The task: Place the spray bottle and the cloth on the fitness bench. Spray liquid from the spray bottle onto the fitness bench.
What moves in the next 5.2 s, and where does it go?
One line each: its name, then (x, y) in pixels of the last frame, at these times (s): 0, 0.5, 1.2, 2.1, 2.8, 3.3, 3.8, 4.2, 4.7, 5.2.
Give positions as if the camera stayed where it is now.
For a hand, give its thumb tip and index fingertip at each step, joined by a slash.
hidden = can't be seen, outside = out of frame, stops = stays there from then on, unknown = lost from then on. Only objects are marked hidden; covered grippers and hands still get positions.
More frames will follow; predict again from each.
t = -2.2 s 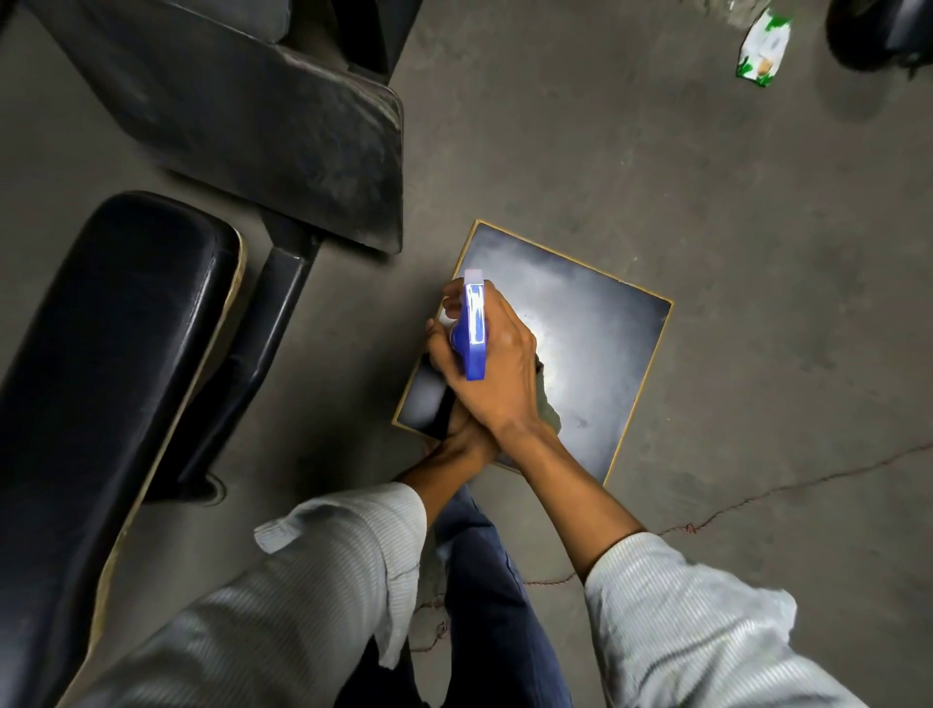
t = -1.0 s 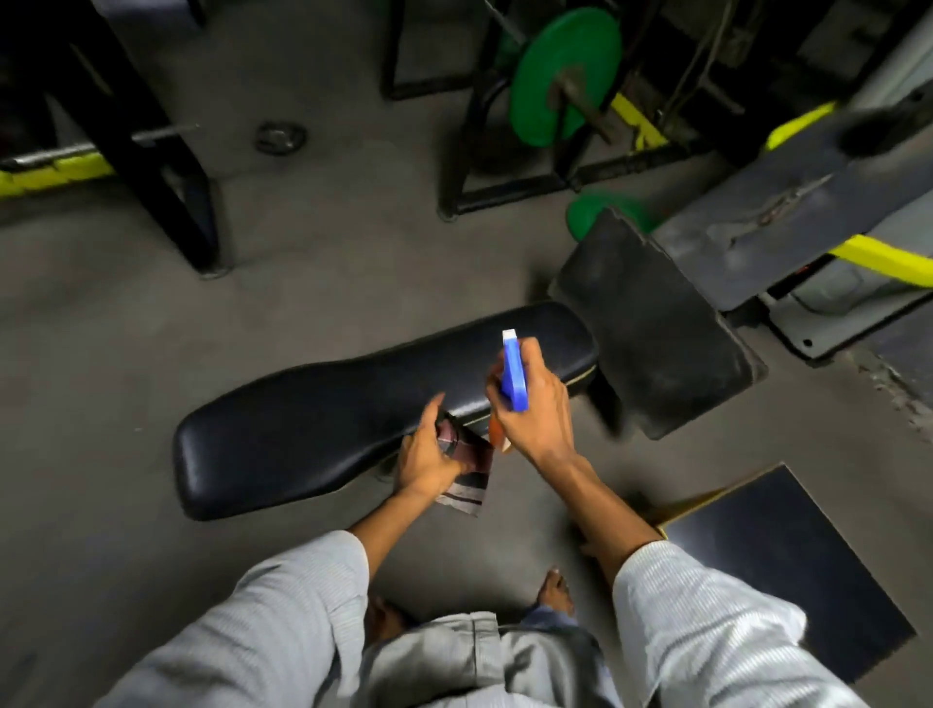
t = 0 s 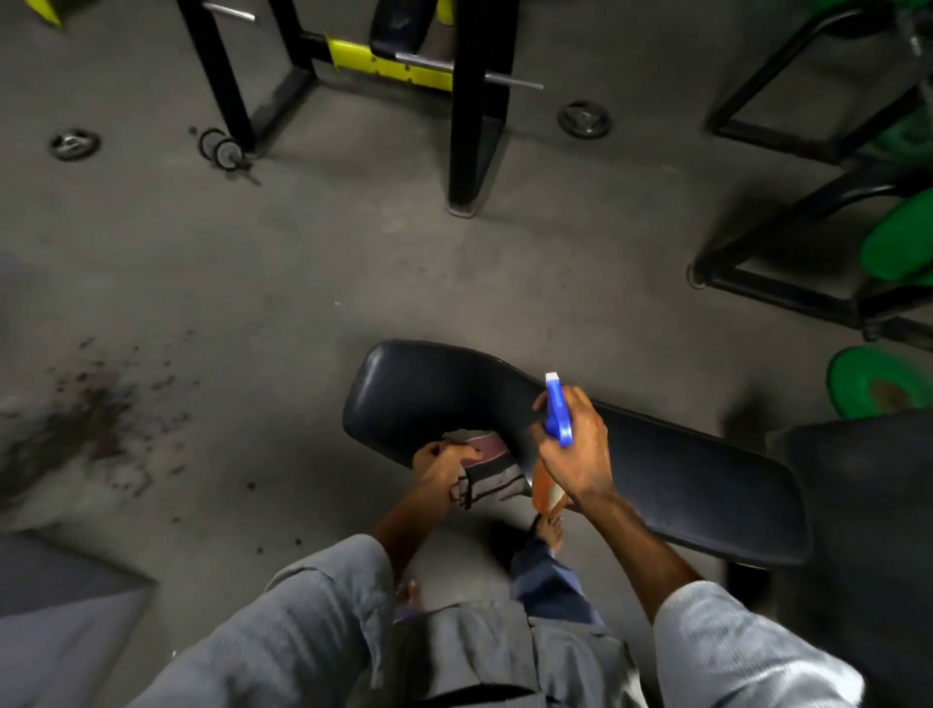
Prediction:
spray bottle with blue trigger head and orange liquid: (553, 450) (641, 451) (593, 431) (505, 427) (510, 442) (539, 435) (562, 454) (574, 461) (612, 466) (580, 470)
maroon and grey checked cloth: (484, 467) (569, 463) (550, 460) stops
left hand: (471, 454)/(459, 452) (566, 450)/(552, 449) (517, 440)/(498, 428) (471, 435)/(432, 415) (482, 437)/(441, 418) (489, 442)/(459, 415) (487, 444)/(437, 426) (487, 449)/(443, 427) (510, 447)/(478, 418) (489, 453)/(445, 433)
right hand: (538, 433)/(539, 414) (617, 432)/(618, 414) (573, 406)/(577, 407) (458, 385)/(470, 397) (454, 418)/(461, 425) (497, 386)/(507, 401) (511, 412)/(526, 428) (521, 423)/(534, 435) (574, 411)/(582, 430) (525, 430)/(535, 449)

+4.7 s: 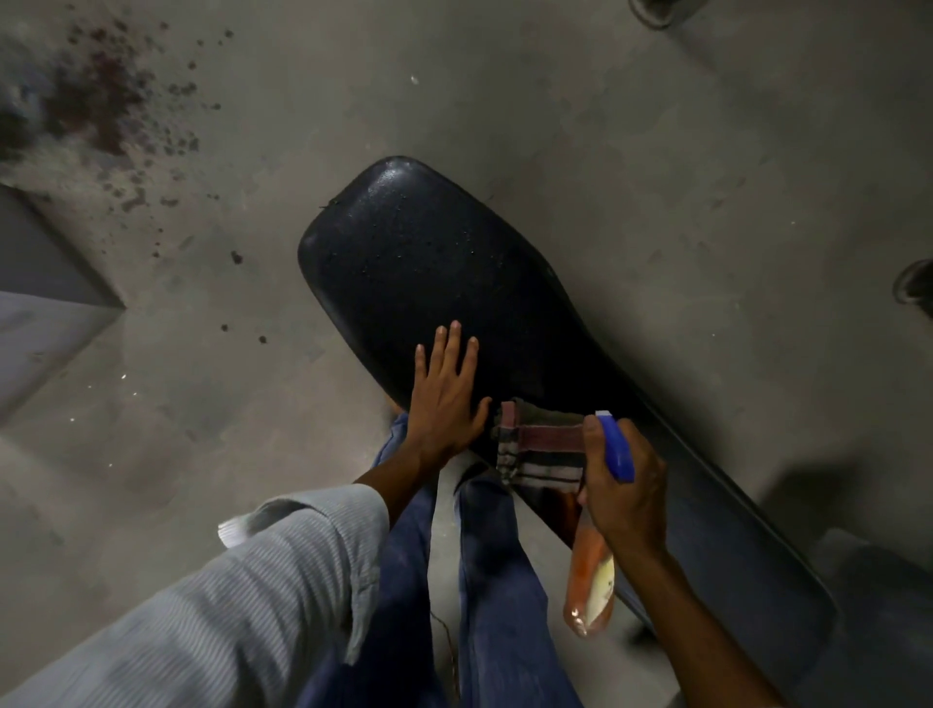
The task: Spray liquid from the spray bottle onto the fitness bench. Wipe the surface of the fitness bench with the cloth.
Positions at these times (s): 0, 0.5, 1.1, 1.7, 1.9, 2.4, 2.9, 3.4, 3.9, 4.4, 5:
spray bottle with blue trigger head and orange liquid: (598, 533) (543, 519) (479, 477) (543, 538) (562, 531) (608, 557) (643, 558) (651, 537) (764, 546) (745, 541) (730, 523)
left hand: (490, 397)/(471, 337) (460, 390)/(416, 333) (449, 388)/(396, 347) (458, 400)/(393, 353) (466, 406)/(409, 350) (480, 409)/(453, 347) (518, 378)/(473, 340) (533, 412)/(519, 380) (683, 521)/(674, 492) (677, 538)/(689, 485) (646, 525)/(677, 486)
right hand: (597, 422)/(593, 449) (499, 415)/(505, 439) (428, 382)/(439, 399) (479, 426)/(492, 443) (515, 413)/(524, 438) (579, 427)/(579, 453) (636, 432)/(624, 463) (619, 437)/(621, 463) (725, 496)/(736, 507) (712, 521)/(756, 522) (684, 523)/(711, 530)

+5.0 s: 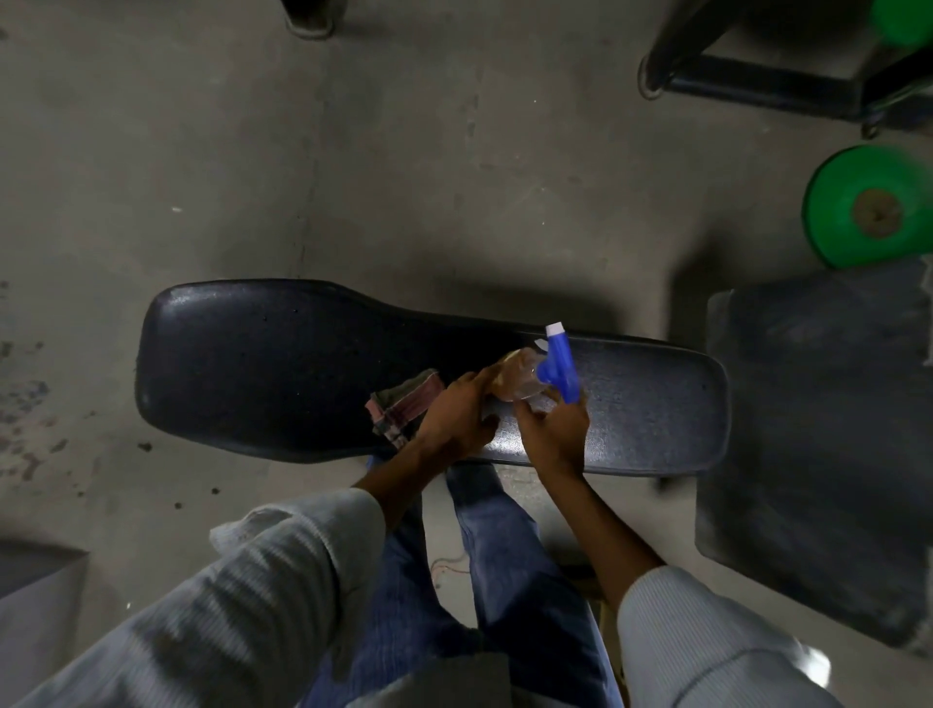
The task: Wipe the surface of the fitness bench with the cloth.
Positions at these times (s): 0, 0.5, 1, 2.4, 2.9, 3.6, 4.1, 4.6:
maroon and grey checked cloth: (407, 409) (421, 407) (416, 415) (216, 367) (201, 372) (182, 340) (177, 336) (173, 383)
left hand: (497, 414)/(502, 371) (441, 414)/(415, 383) (399, 416)/(382, 379) (175, 374)/(178, 376) (164, 390)/(146, 374) (179, 396)/(144, 380) (187, 394)/(145, 384) (146, 419)/(131, 409)
right hand: (514, 394)/(544, 382) (447, 416)/(445, 408) (423, 406)/(413, 376) (190, 344)/(183, 330) (183, 375)/(169, 345) (152, 344)/(141, 303) (147, 339)/(141, 303) (149, 394)/(132, 363)

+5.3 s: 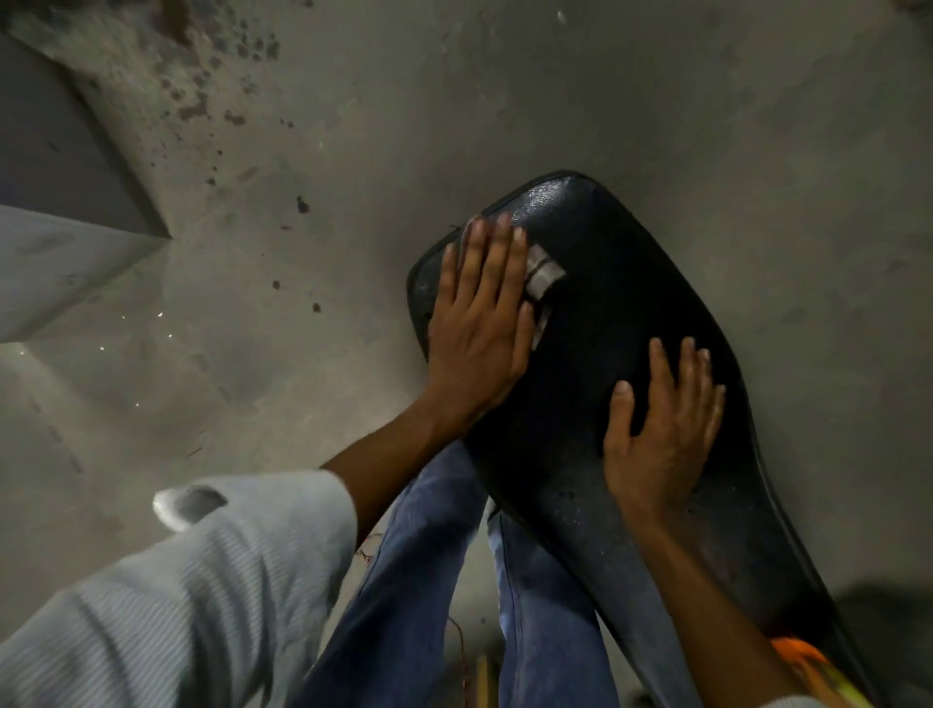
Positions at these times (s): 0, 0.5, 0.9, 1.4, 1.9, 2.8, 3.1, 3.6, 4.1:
maroon and grey checked cloth: (510, 285) (588, 289) (619, 342) (658, 421) (678, 461) (739, 513) (656, 541) (612, 488) (579, 427)
left hand: (525, 297)/(506, 229) (604, 303)/(605, 231) (622, 366)/(650, 305) (662, 449)/(702, 396) (671, 496)/(721, 449) (752, 542)/(798, 494) (627, 600)/(679, 546) (540, 361)/(549, 300) (509, 328)/(505, 266)
right hand: (633, 381)/(669, 339) (666, 397)/(698, 355) (692, 422)/(727, 387) (705, 487)/(742, 461) (730, 526)/(779, 513) (712, 594)/(747, 579) (691, 570)/(728, 545) (595, 473)/(657, 460) (566, 418)/(620, 392)

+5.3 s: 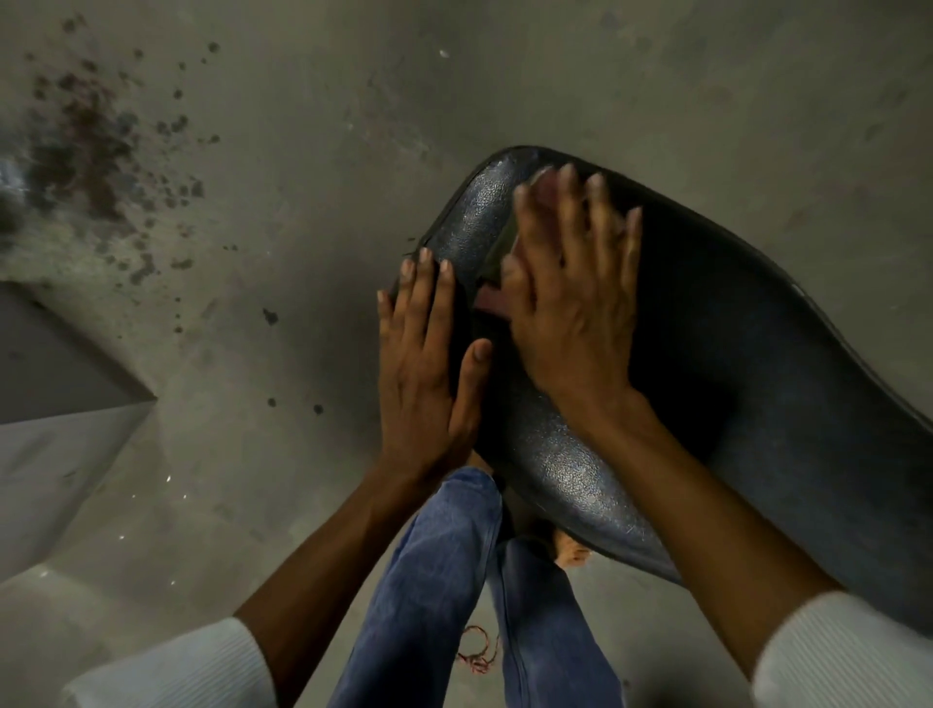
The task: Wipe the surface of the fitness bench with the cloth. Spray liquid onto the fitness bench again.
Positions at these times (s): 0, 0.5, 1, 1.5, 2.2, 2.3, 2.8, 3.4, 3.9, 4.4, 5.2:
maroon and grey checked cloth: (539, 255) (662, 298) (743, 336) (827, 433) (902, 457) (901, 464) (830, 535) (819, 544) stops
left hand: (475, 328)/(438, 267) (572, 318)/(531, 244) (652, 351)/(644, 267) (759, 413)/(769, 338) (874, 458)/(882, 391) (885, 457)/(895, 389) (895, 472)/(885, 409) outside outside outside outside
right hand: (516, 252)/(533, 182) (648, 295)/(676, 232) (745, 329)/(784, 275) (839, 435)/(881, 383) (931, 461)/outside (919, 467)/outside (843, 547)/(899, 511) outside outside outside outside

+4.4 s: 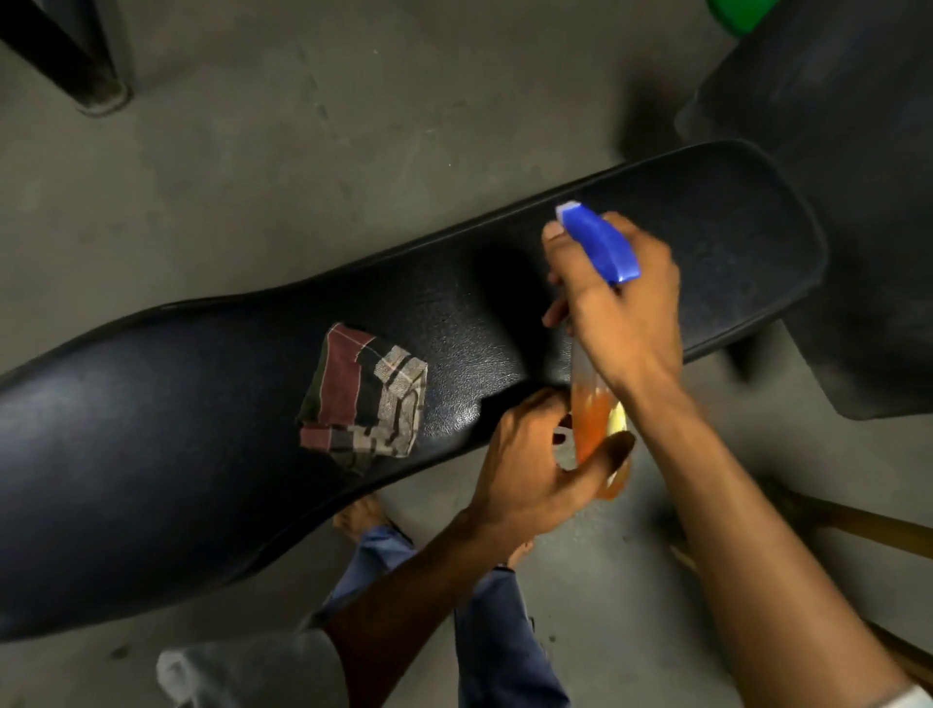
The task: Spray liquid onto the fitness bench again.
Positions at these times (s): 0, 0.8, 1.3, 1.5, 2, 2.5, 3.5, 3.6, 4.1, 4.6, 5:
spray bottle with blue trigger head and orange liquid: (598, 358) (545, 452) (584, 440) (600, 442) (619, 465) (632, 428) (666, 418) (675, 424) (712, 394) (731, 428) (689, 461)
left hand: (622, 434)/(598, 420) (425, 352)/(402, 327) (485, 340)/(448, 296) (511, 341)/(484, 294) (558, 325)/(530, 279) (563, 328)/(535, 281) (597, 324)/(569, 261) (602, 330)/(579, 268) (629, 312)/(613, 255) (632, 310)/(615, 252) (587, 322)/(559, 271)
right hand: (551, 226)/(569, 271) (471, 316)/(485, 364) (545, 296)/(556, 355) (574, 289)/(581, 354) (614, 318)/(624, 381) (635, 275)/(639, 340) (681, 260)/(683, 321) (693, 266)/(696, 329) (773, 237)/(760, 304) (852, 285)/(813, 349) (759, 352)/(762, 401)

